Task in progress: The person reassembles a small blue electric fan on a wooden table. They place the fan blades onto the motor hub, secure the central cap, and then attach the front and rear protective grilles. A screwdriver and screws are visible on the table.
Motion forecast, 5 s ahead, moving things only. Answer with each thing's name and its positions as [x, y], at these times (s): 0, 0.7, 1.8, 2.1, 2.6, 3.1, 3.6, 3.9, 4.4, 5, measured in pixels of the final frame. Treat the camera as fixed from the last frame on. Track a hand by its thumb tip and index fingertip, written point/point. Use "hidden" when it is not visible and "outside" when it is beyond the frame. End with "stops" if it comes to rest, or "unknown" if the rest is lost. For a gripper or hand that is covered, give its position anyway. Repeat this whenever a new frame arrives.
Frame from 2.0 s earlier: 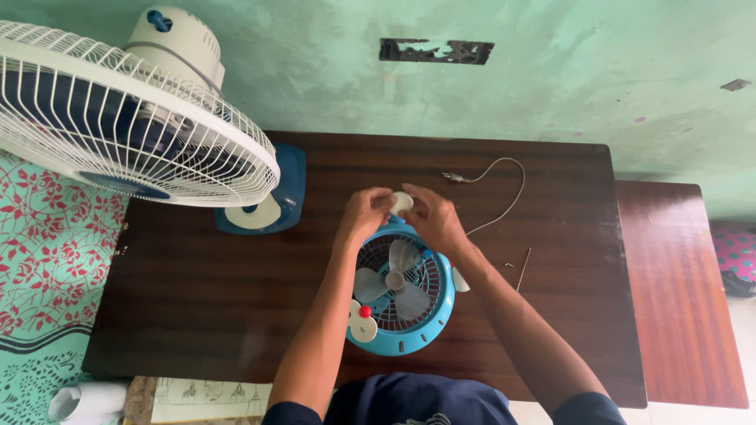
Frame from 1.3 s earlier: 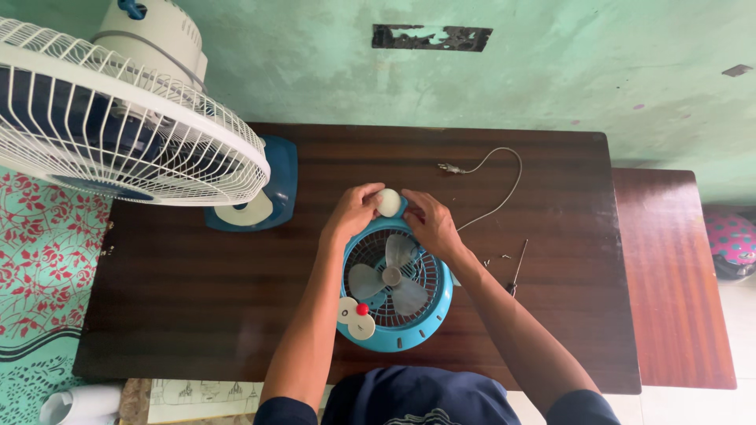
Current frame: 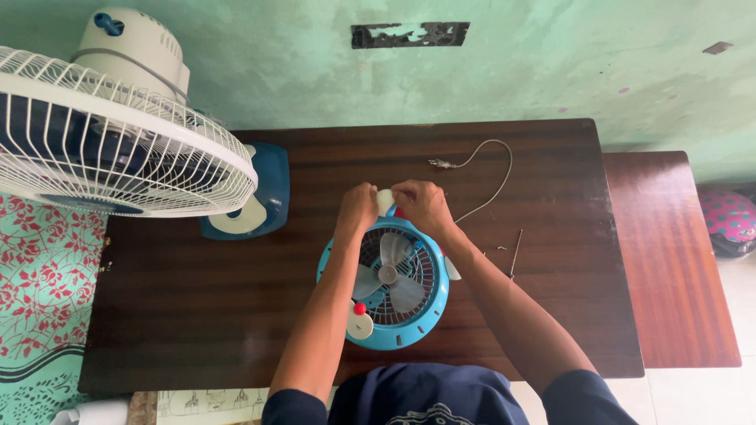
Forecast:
small blue electric fan: [385, 281] [381, 276] [382, 278] [384, 278] [382, 279] [383, 279] [385, 281] [380, 282] [376, 281] [392, 227]
white round plastic cap: [385, 201] [383, 200] [389, 204] [387, 204] [377, 203] [377, 204] [380, 206] [390, 208] [392, 209] [384, 161]
left hand: [374, 185]/[373, 195] [390, 196]/[378, 185] [409, 191]/[384, 189] [380, 185]/[364, 205] [386, 209]/[367, 193] [378, 200]/[373, 188] [385, 208]/[379, 203] [396, 207]/[392, 198] [389, 196]/[377, 192] [394, 173]/[382, 138]
right hand: [396, 195]/[393, 188] [396, 209]/[398, 201] [411, 212]/[405, 198] [402, 214]/[401, 195] [396, 200]/[385, 187] [387, 205]/[383, 190] [398, 201]/[392, 194] [409, 209]/[402, 202] [445, 242]/[444, 243] [455, 230]/[454, 210]

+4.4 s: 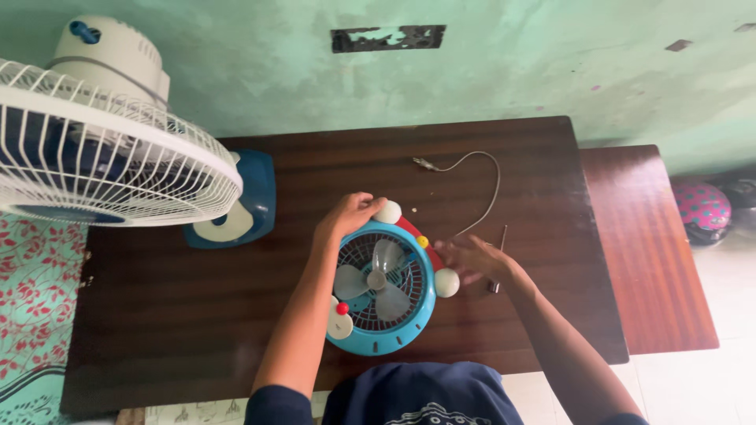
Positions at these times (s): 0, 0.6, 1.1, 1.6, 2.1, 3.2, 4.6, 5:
small blue electric fan: [374, 286] [385, 227] [388, 190] [377, 224] [380, 237] [378, 211] stops
white round plastic cap: [387, 213] [378, 166] [354, 216] [342, 282] hidden hidden hidden hidden
small metal screw: [474, 255] [474, 255] [474, 255] [474, 255] [474, 255] [477, 246] hidden [331, 263]
left hand: [384, 200]/[372, 197] [389, 177]/[375, 142] [366, 223]/[350, 186] [358, 282]/[338, 260] [370, 311]/[351, 283] [472, 249]/[473, 247] [376, 275]/[372, 273] [330, 265]/[328, 261]
right hand: [442, 244]/[440, 245] [451, 232]/[449, 212] [439, 222]/[439, 191] [421, 267]/[422, 243] [427, 285]/[424, 270] [501, 246]/[499, 238] [427, 257]/[424, 252] [420, 259]/[419, 260]

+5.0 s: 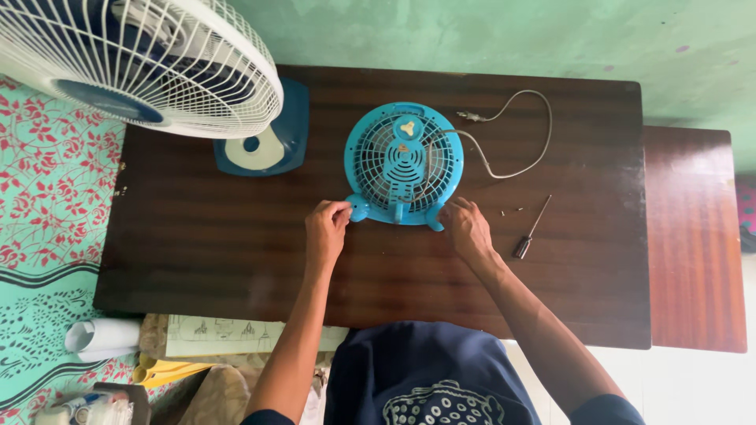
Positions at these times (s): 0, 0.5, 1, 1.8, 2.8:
left hand: [350, 209]/[349, 204] [352, 211]/[349, 200] [349, 204]/[354, 204] [359, 209]/[353, 198] [505, 220]/[510, 209]
right hand: [443, 216]/[442, 218] [437, 217]/[445, 207] [433, 224]/[444, 203] [439, 219]/[449, 196] [529, 215]/[528, 208]

